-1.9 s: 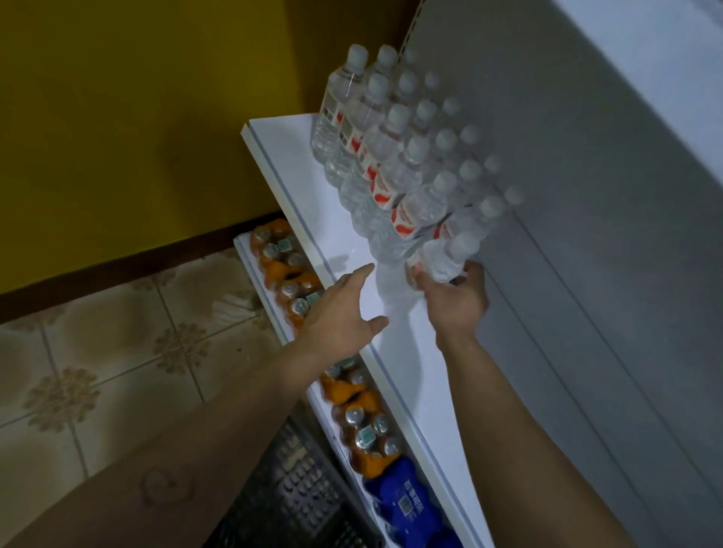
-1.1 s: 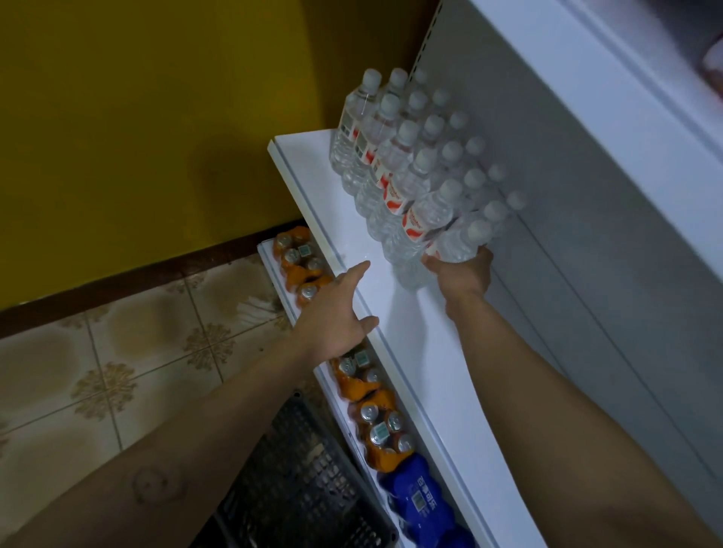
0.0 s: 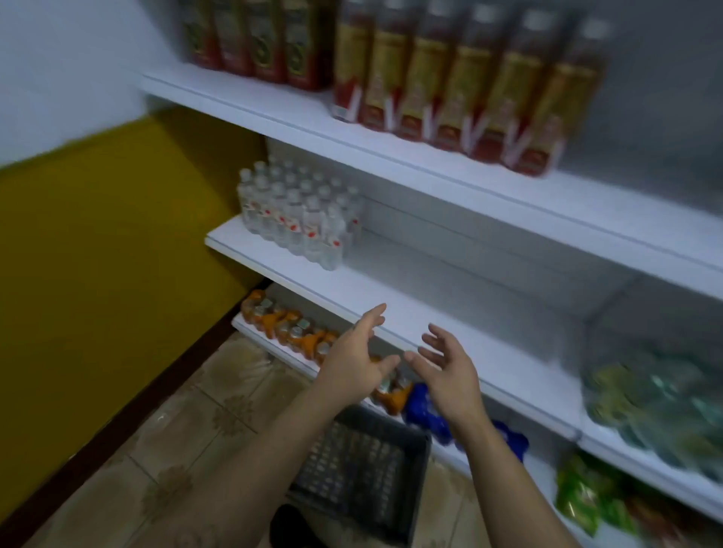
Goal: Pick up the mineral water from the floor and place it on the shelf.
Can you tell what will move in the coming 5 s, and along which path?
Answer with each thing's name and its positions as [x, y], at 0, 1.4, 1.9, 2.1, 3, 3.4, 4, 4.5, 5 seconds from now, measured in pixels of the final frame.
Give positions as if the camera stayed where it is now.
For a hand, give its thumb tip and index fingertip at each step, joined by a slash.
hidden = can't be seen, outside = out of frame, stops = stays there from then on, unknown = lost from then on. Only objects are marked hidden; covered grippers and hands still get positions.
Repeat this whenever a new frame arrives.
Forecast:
clear water bottle with red and white label: hidden outside outside outside outside outside outside [529, 418] [439, 333]
left hand: [410, 365]/[395, 309] outside outside outside outside outside outside [544, 428]/[524, 388] [463, 328]/[434, 301]
right hand: [412, 362]/[432, 330] outside outside outside outside outside outside/[720, 547] [521, 392]/[546, 388] [443, 321]/[439, 299]

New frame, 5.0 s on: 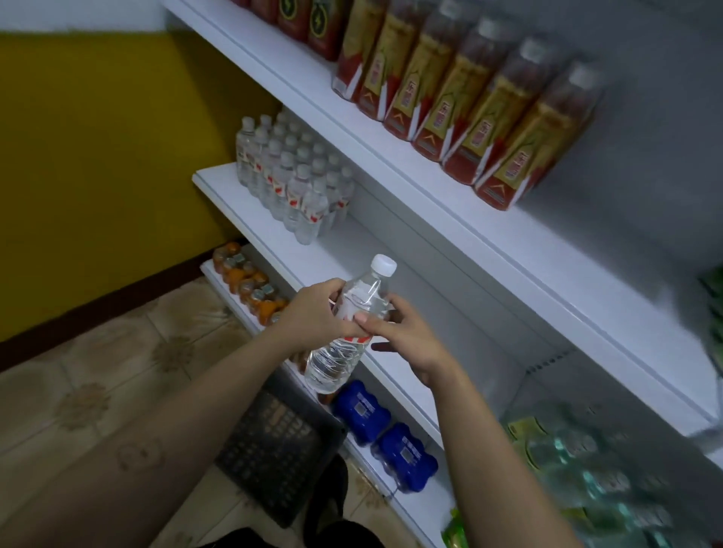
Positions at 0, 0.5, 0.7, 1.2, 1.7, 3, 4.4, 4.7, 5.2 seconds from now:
clear water bottle with red and white label: [350, 325] [330, 284] [320, 267] [347, 228] [350, 212] stops
left hand: [372, 327]/[360, 295] [350, 285]/[339, 264] [330, 269]/[327, 248] [323, 246]/[316, 226] [320, 250]/[313, 230] [318, 376]/[320, 354] outside outside outside
right hand: [356, 315]/[366, 295] [330, 271]/[340, 251] [318, 259]/[329, 242] [330, 218]/[351, 213] [335, 199]/[359, 194] [313, 385]/[329, 376] outside outside outside

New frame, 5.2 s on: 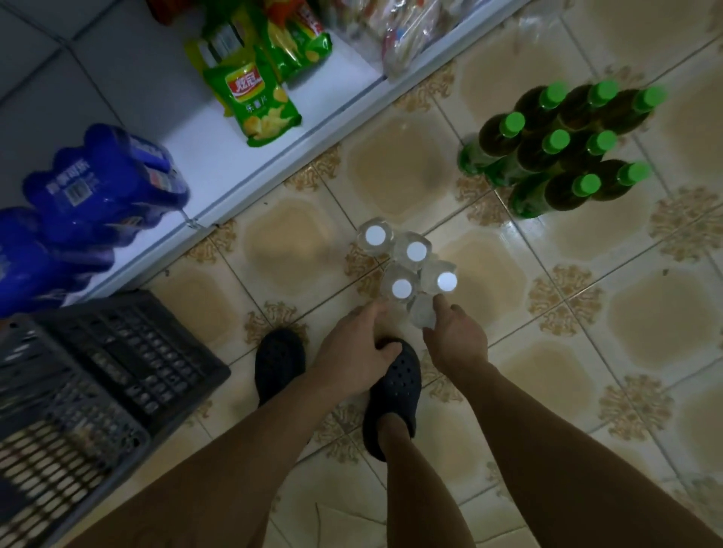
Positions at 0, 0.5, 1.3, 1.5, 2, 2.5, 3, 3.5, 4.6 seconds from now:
clear water bottle with red and white label: [425, 310] [458, 401] hidden hidden hidden hidden hidden hidden hidden
left hand: [400, 339]/[390, 301] [399, 431]/[380, 333] unknown
right hand: [425, 323]/[437, 302] [501, 383]/[500, 351] unknown

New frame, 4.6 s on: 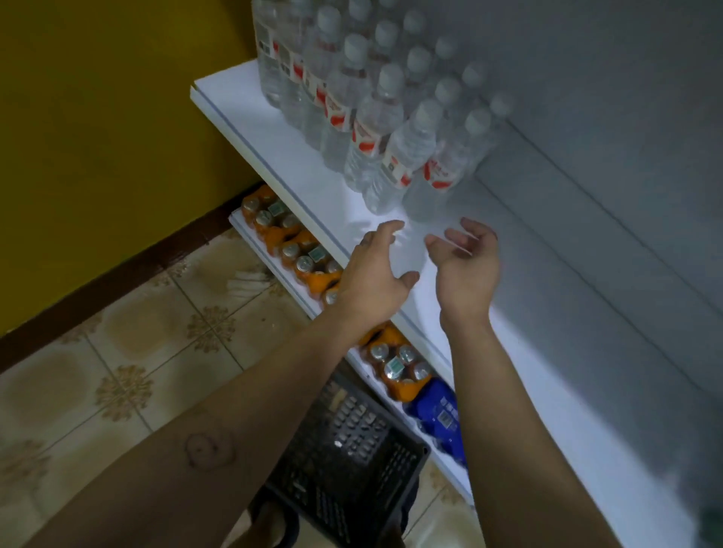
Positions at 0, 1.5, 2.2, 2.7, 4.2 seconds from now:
clear water bottle with red and white label: hidden outside outside outside [385, 352]
left hand: [418, 277]/[402, 227] outside outside outside [401, 397]/[373, 346]
right hand: [430, 246]/[459, 231] outside outside outside [357, 374]/[388, 333]

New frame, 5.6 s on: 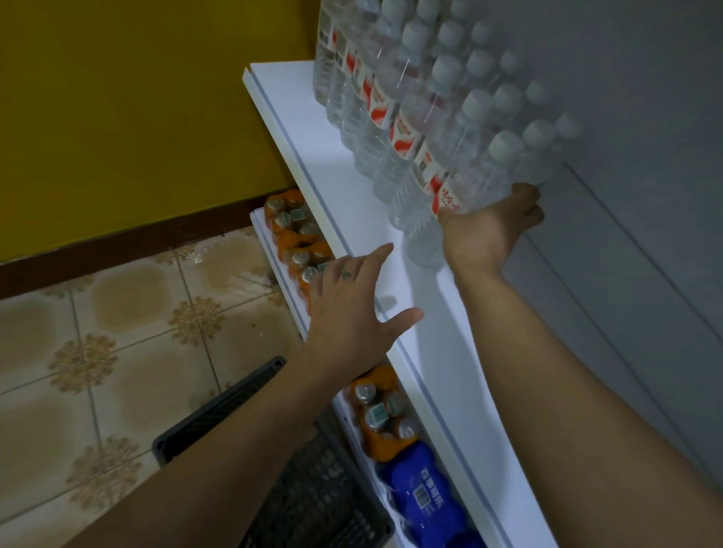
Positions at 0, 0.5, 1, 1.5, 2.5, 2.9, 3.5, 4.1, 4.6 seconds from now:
clear water bottle with red and white label: hidden hidden hidden hidden outside outside outside outside [534, 470]
left hand: [418, 304]/[385, 237] [391, 425]/[388, 353] outside outside outside outside outside outside [522, 461]/[500, 383]
right hand: [442, 216]/[507, 196] [409, 382]/[476, 357] outside outside outside outside outside outside [481, 424]/[512, 391]

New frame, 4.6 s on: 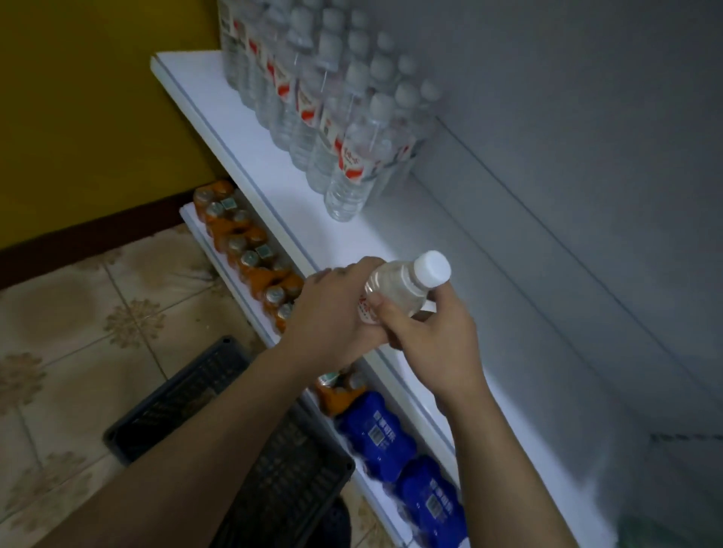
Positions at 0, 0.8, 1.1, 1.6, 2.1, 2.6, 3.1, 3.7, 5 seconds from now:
clear water bottle with red and white label: [395, 292] [416, 170] [418, 163] [416, 163] [409, 189] hidden hidden hidden hidden
left hand: [407, 317]/[390, 271] [401, 220]/[375, 182] [394, 227]/[364, 189] [381, 263]/[363, 230] [370, 396]/[368, 350] outside outside outside outside
right hand: [372, 291]/[397, 273] [409, 149]/[432, 146] [414, 142]/[442, 135] [413, 175]/[458, 156] [380, 371]/[400, 345] outside outside outside outside

